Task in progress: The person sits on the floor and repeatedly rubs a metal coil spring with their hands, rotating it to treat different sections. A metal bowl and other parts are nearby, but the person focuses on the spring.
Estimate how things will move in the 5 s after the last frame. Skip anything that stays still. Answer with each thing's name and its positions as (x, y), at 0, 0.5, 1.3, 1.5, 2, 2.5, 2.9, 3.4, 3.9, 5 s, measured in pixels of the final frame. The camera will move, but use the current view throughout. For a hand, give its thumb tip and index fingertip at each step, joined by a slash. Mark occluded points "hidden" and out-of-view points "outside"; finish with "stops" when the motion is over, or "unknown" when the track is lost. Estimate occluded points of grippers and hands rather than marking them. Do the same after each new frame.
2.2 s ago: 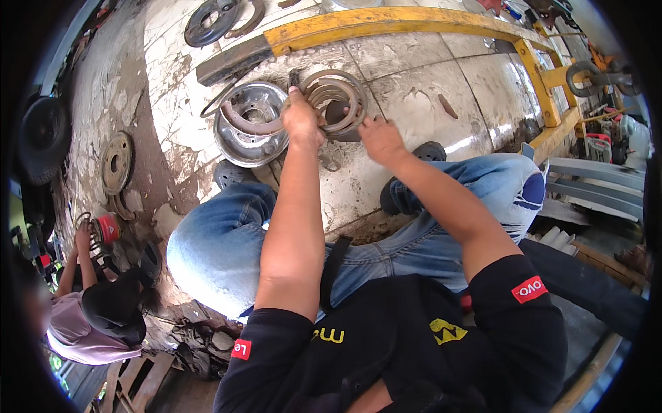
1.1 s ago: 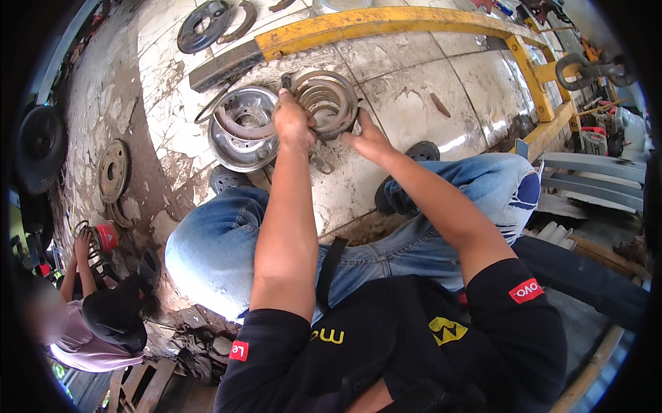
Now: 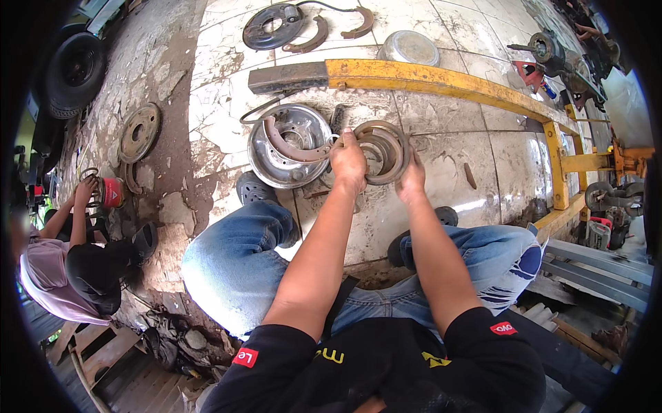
rusty metal coil spring: (379, 152) (380, 153) (379, 159) (380, 164) (378, 174) (379, 182) (383, 169) (385, 163) (384, 160) (382, 153)
dark brown sandpaper piece: (410, 157) (387, 189) (395, 195) (397, 197) (403, 201) (404, 163) (404, 176) (405, 190) (398, 192) (389, 188)
left hand: (345, 129)/(363, 138) (347, 128)/(362, 138) (353, 130)/(364, 143) (357, 133)/(367, 146) (367, 138)/(371, 154) (378, 146)/(374, 161) (371, 135)/(376, 150) (362, 129)/(374, 148) (361, 131)/(374, 144) (352, 133)/(369, 141)
right hand: (409, 148)/(402, 143) (405, 160)/(387, 159) (401, 159)/(386, 158) (407, 152)/(391, 150) (400, 169)/(386, 174) (396, 156)/(385, 160) (396, 162)/(388, 164) (399, 162)/(392, 160) (391, 170)/(387, 168) (392, 162)/(382, 165)

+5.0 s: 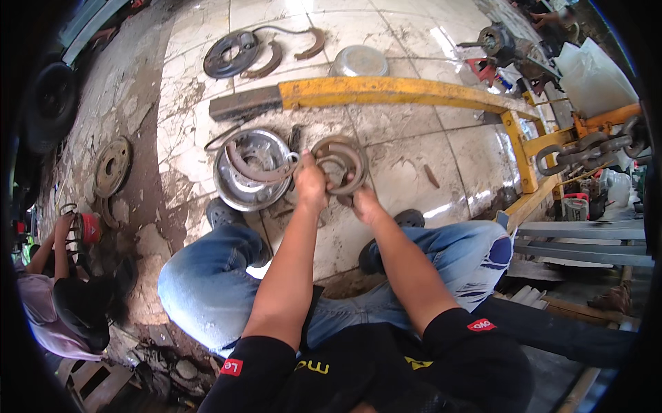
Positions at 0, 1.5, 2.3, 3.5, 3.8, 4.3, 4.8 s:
rusty metal coil spring: (338, 165) (341, 183) (331, 161) (330, 165) (331, 187) (338, 170) (328, 159)
dark brown sandpaper piece: (348, 198) hidden (338, 198) (343, 201) (363, 164) (350, 180) (337, 195)
left hand: (306, 149)/(324, 156) (319, 149)/(327, 164) (292, 156)/(308, 160) (295, 146)/(311, 154) (310, 151)/(318, 166) (305, 148)/(321, 159) (290, 148)/(306, 154)
right hand: (349, 173)/(341, 177) (354, 168)/(350, 170) (342, 173)/(337, 175) (345, 174)/(340, 177) (352, 159)/(345, 162) (356, 164)/(348, 167) (345, 168)/(340, 170)

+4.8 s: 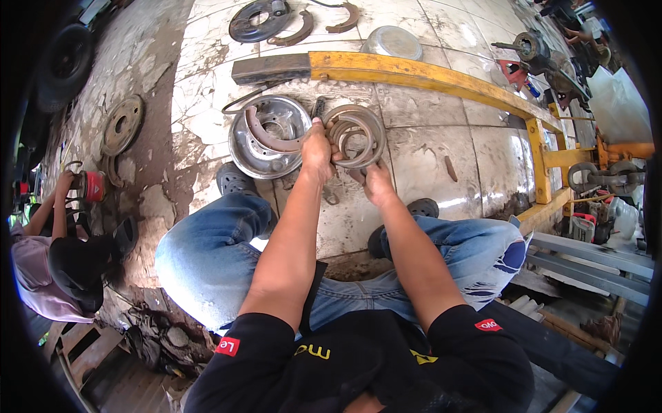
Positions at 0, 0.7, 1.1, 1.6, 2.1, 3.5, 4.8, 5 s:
rusty metal coil spring: (354, 135) (362, 141) (355, 172) (377, 140) (349, 165) stops
dark brown sandpaper piece: (358, 173) (374, 163) (384, 156) (405, 145) (378, 141) (370, 159) (377, 148) (381, 154)
left hand: (316, 118)/(333, 126) (326, 118)/(343, 128) (365, 130)/(358, 141) (346, 123)/(355, 136) (362, 128)/(346, 143) (336, 129)/(335, 144) (348, 138)/(339, 151) (341, 132)/(340, 146)
right hand: (371, 147)/(364, 148) (376, 142)/(371, 143) (372, 154)/(367, 153) (392, 141)/(389, 141) (367, 143)/(364, 140) (360, 149)/(355, 149) (388, 132)/(365, 140) (391, 139)/(366, 146)

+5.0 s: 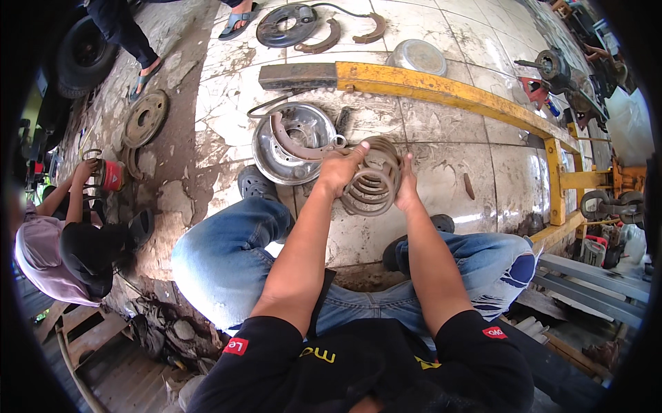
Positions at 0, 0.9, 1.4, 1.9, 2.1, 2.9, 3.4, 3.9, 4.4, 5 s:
rusty metal coil spring: (371, 178) (367, 167) (367, 166) (366, 169) (370, 170) (369, 172) (368, 173) (367, 167) (373, 164) (374, 158)
dark brown sandpaper piece: (400, 167) (394, 156) (396, 156) (397, 156) (397, 156) (394, 162) (395, 156) (395, 156) (378, 173) (357, 194)
left hand: (363, 145)/(361, 158) (346, 136)/(353, 155) (344, 134)/(350, 150) (346, 134)/(351, 151) (353, 140)/(353, 156) (350, 135)/(352, 152) (346, 136)/(351, 154) (337, 135)/(346, 154) (341, 132)/(352, 152) (339, 133)/(353, 148)
right hand: (411, 153)/(386, 159) (399, 144)/(382, 152) (400, 150)/(381, 157) (400, 155)/(383, 162) (397, 144)/(383, 150) (392, 155)/(383, 156) (396, 151)/(383, 153) (391, 150)/(380, 152) (385, 156)/(379, 156) (363, 168)/(355, 167)

